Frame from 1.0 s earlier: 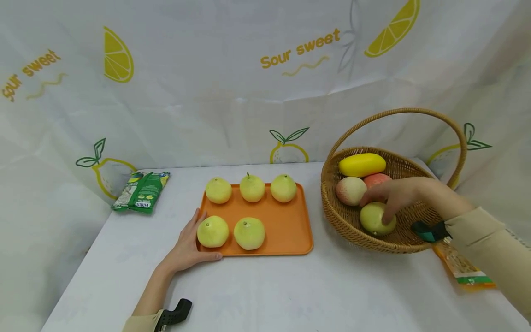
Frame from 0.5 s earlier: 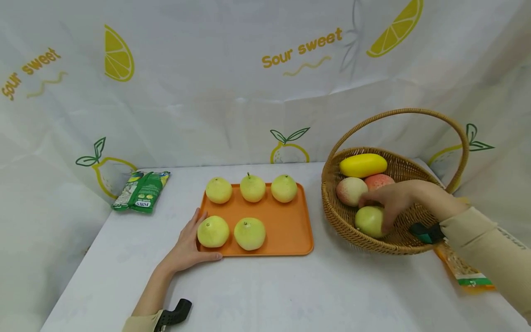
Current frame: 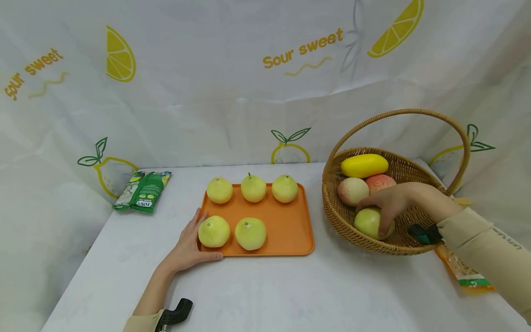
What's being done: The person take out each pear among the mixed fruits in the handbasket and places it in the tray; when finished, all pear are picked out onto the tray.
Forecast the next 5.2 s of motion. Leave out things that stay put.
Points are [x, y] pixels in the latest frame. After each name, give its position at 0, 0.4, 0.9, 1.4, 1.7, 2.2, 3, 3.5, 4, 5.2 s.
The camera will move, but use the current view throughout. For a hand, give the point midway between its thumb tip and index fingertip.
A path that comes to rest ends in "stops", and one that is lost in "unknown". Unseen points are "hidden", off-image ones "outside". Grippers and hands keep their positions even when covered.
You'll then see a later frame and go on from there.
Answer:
yellow-green pear: [371, 223] [372, 222] [371, 215] [371, 203] [369, 199] [365, 194] [358, 188] [342, 194] [325, 205] [298, 225]
right hand: [375, 226] [376, 225] [376, 214] [374, 204] [373, 199] [374, 190] [365, 185] [346, 190] [330, 202] [303, 223]

